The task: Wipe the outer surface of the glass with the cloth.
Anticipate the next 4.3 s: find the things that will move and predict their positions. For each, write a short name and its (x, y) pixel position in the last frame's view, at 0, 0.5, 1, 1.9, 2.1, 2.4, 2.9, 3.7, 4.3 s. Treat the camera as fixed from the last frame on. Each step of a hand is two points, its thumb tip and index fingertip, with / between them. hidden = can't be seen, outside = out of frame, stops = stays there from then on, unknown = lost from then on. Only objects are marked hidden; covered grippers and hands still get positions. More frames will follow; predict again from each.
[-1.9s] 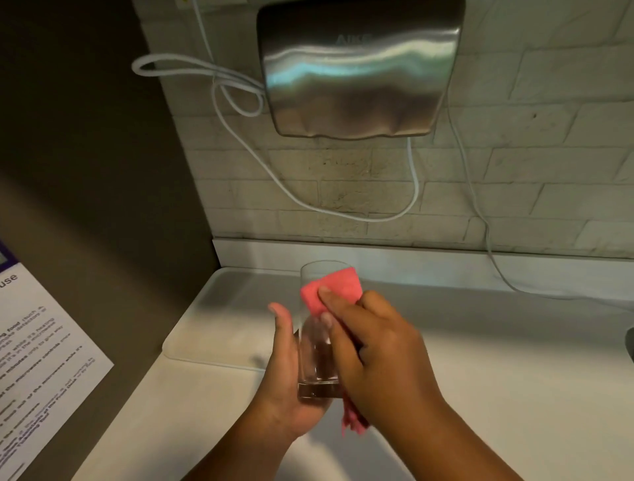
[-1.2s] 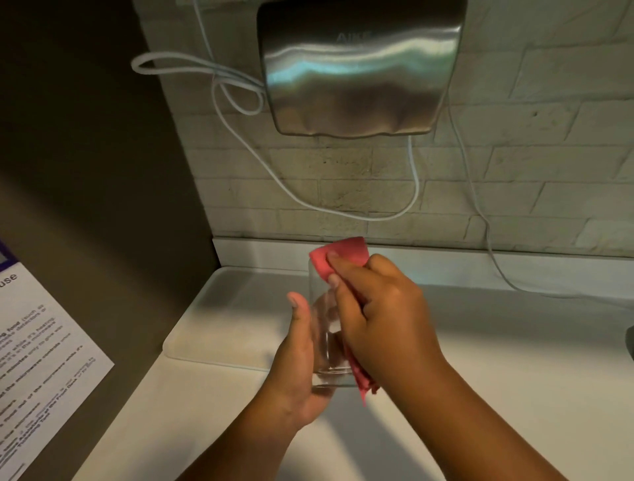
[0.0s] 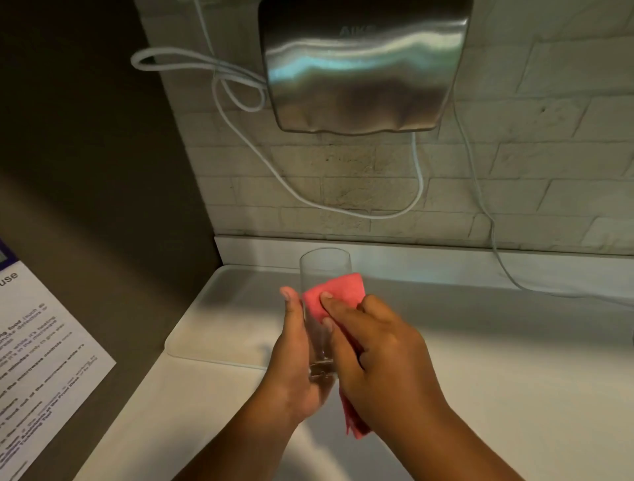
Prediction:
clear drinking glass: (324, 313) (324, 309) (305, 315) (329, 335) (324, 329) (330, 340) (325, 332) (326, 324) (307, 325)
pink-red cloth: (344, 307) (405, 312) (396, 343) (352, 311) (351, 320) (344, 293) (343, 305) (331, 286) (407, 333)
left hand: (290, 290)/(351, 299) (300, 295)/(340, 280) (276, 283)/(326, 281) (291, 301)/(353, 300) (282, 301)/(348, 299) (298, 303)/(360, 305) (292, 297)/(356, 303) (300, 291)/(359, 299) (257, 278)/(305, 291)
right hand: (329, 322)/(321, 293) (406, 273)/(409, 246) (390, 302)/(392, 274) (339, 281)/(337, 256) (337, 309)/(333, 280) (331, 303)/(325, 275) (332, 324)/(324, 292) (324, 301)/(314, 278) (406, 289)/(401, 268)

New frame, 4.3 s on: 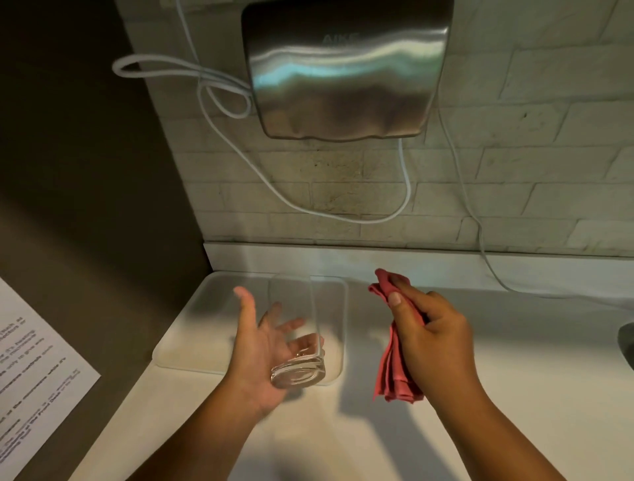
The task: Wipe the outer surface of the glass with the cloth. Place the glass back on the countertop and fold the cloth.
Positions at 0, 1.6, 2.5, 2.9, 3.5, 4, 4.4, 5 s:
clear drinking glass: (295, 332) hidden hidden hidden hidden (306, 321) (315, 321) (310, 325)
pink-red cloth: (395, 339) hidden hidden hidden hidden (410, 336) (419, 351) (426, 361)

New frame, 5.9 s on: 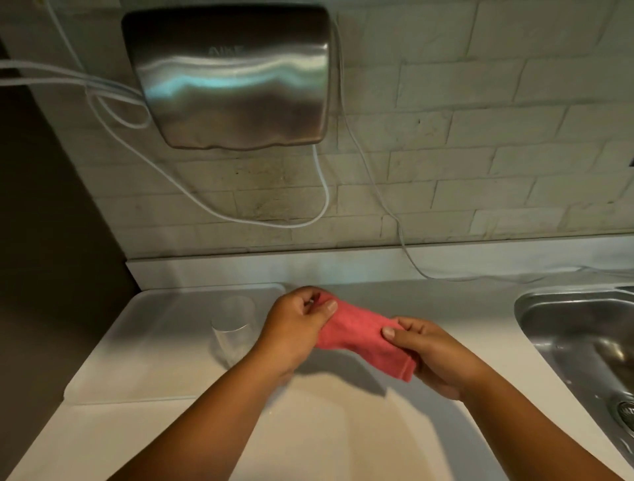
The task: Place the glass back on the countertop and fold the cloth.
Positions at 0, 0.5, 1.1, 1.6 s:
pink-red cloth: (361, 334) (348, 319) (332, 311) (332, 311)
left hand: (332, 303)/(336, 302) (310, 300)/(313, 310) (336, 328)/(325, 337) (335, 341)/(322, 310)
right hand: (380, 335)/(373, 339) (368, 296)/(370, 288) (344, 336)/(342, 317) (339, 347)/(327, 321)

